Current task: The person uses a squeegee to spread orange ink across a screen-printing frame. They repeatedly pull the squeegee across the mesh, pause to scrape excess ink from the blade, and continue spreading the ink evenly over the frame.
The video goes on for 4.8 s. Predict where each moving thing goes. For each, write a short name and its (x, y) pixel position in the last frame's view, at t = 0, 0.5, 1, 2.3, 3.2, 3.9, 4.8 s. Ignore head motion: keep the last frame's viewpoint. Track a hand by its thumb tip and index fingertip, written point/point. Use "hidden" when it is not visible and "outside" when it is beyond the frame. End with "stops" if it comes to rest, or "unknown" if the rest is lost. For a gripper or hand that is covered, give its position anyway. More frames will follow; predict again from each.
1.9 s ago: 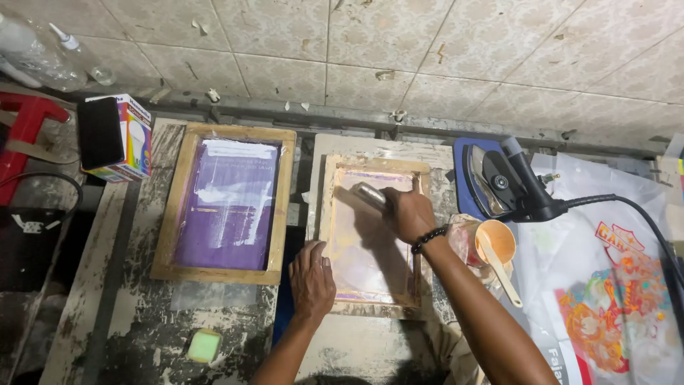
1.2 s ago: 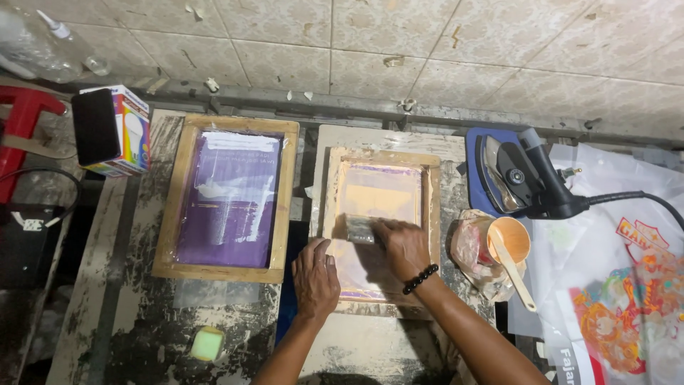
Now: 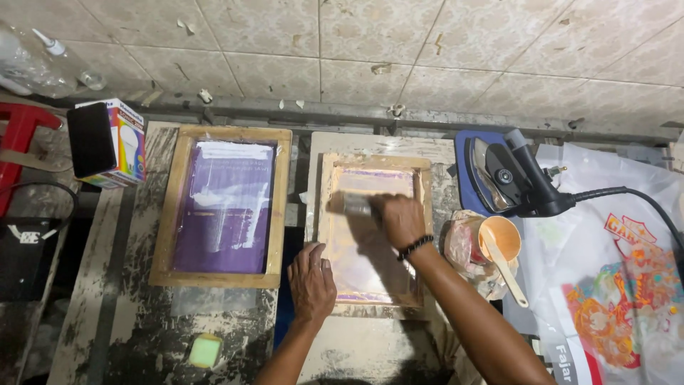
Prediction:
metal-handled squeegee: (366, 205) (367, 238) (368, 240) (364, 247) (363, 254) (434, 236) (428, 290)
left hand: (325, 261)/(325, 245) (324, 260)/(325, 245) (325, 261)/(325, 246) (326, 261)/(326, 245) (325, 262)/(325, 245) (355, 284)/(355, 266) (393, 312)/(418, 278)
right hand: (378, 199)/(371, 199) (367, 243)/(365, 236) (366, 253)/(360, 234) (373, 250)/(375, 256) (380, 264)/(378, 268) (446, 245)/(448, 220) (439, 288)/(414, 261)

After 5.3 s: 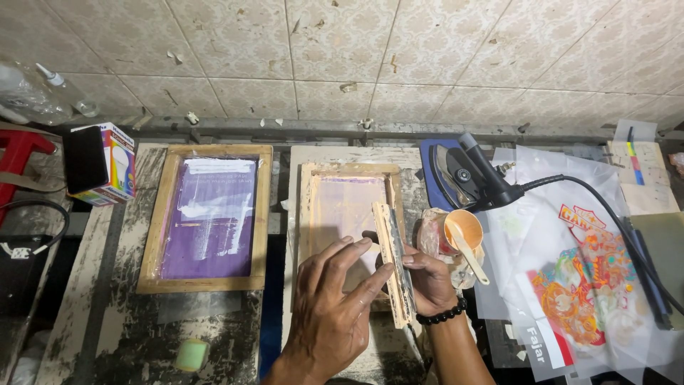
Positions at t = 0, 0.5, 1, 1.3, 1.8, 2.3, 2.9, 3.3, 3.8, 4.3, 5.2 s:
metal-handled squeegee: (395, 265) (392, 262) (390, 262) (391, 261) (396, 259) (411, 253) (410, 254) (404, 255) stops
left hand: (366, 284)/(391, 260) (354, 286)/(388, 265) (360, 283)/(372, 278) (351, 284)/(359, 267) (341, 281)/(348, 250) (300, 260)/(304, 239) (306, 233)/(296, 200) (383, 296)/(389, 251) (386, 296)/(395, 257) (384, 294)/(393, 262) (341, 276)/(355, 254)
right hand: (404, 262)/(379, 243) (401, 261)/(377, 239) (399, 261)/(369, 235) (400, 260)/(378, 241) (404, 257)/(371, 231) (418, 259)/(395, 233) (419, 259)/(405, 243) (412, 254)/(383, 229) stops

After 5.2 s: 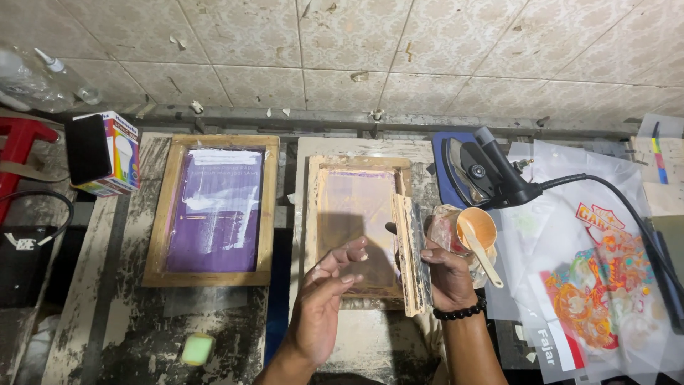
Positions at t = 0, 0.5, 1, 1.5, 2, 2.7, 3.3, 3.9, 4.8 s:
metal-handled squeegee: (413, 255) (421, 248) (421, 248) (422, 252) (413, 258) (418, 259) (418, 226) (392, 186) (361, 206)
left hand: (350, 279)/(366, 256) (303, 233)/(312, 205) (308, 236)/(315, 202) (308, 229)/(310, 212) (338, 241)/(333, 241) (315, 264)/(336, 266) (331, 281)/(339, 285) (341, 283)/(347, 275) (366, 308)/(352, 311)
right hand: (422, 256)/(397, 230) (431, 252)/(409, 225) (431, 251)/(408, 225) (432, 256)/(412, 234) (424, 257)/(391, 230) (426, 259)/(392, 230) (431, 228)/(433, 221) (393, 191)/(402, 177) (367, 234)/(357, 200)

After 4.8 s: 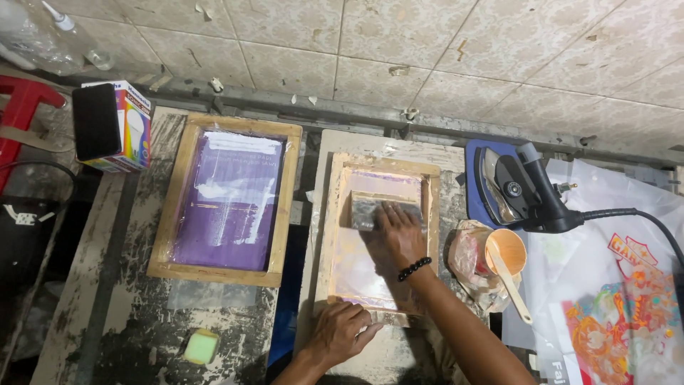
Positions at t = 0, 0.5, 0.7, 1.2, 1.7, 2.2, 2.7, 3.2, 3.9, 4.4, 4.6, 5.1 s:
metal-handled squeegee: (383, 212) (379, 189) (377, 210) (384, 212) (377, 192) (377, 232) (379, 217) (370, 245) (376, 214) (369, 226) (370, 258) (390, 188)
left hand: (380, 324)/(365, 325) (383, 324)/(379, 319) (382, 325)/(378, 321) (370, 328)/(374, 324) stops
right hand: (385, 241)/(379, 206) (391, 188)/(386, 197) (385, 211)/(382, 208) (383, 224)/(380, 206) (390, 192)/(386, 191) (389, 229)/(384, 234) (387, 210)/(387, 217) (384, 242)/(379, 250) (391, 210)/(384, 208) (376, 228)/(377, 229) (377, 256)/(374, 255) (411, 188)/(407, 199)

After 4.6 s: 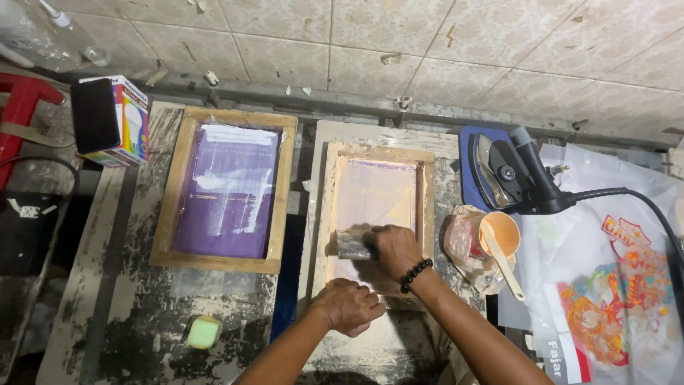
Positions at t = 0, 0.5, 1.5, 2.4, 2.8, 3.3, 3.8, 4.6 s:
metal-handled squeegee: (363, 244) (382, 175) (377, 234) (387, 238) (419, 252) (430, 255) (473, 231) (424, 217)
wooden screen frame with orange ink: (376, 225) (376, 225) (376, 225) (376, 225) (376, 225) (371, 226) (393, 227) (379, 231)
left hand: (365, 318)/(373, 309) (367, 314)/(373, 306) (357, 320)/(362, 302) (336, 329)/(329, 328) (348, 317)/(353, 295) (356, 303)/(361, 287) (376, 292)/(377, 275) (360, 311)/(365, 296)
right hand: (370, 241)/(367, 241) (402, 173)/(398, 185) (391, 239)/(386, 244) (385, 239)/(392, 233) (428, 259)/(450, 242) (438, 257)/(443, 254) (482, 234)/(483, 225) (426, 216)/(434, 207)

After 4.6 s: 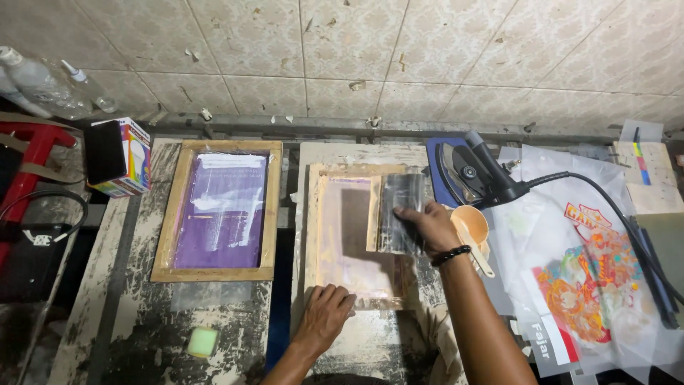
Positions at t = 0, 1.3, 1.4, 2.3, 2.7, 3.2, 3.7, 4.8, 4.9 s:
metal-handled squeegee: (395, 214) (346, 194) (346, 200) (349, 218) (346, 219) (352, 214) (346, 191) (352, 220) (353, 238)
left hand: (350, 313)/(353, 297) (350, 292)/(344, 287) (349, 290)/(342, 287) (349, 291)/(342, 295) stops
right hand: (397, 213)/(403, 205) (356, 192)/(352, 202) (350, 198)/(350, 202) (352, 212)/(349, 218) (348, 218)/(354, 220) (353, 222)/(347, 208) (352, 190)/(352, 194) (355, 233)/(345, 212) (355, 252)/(346, 232)

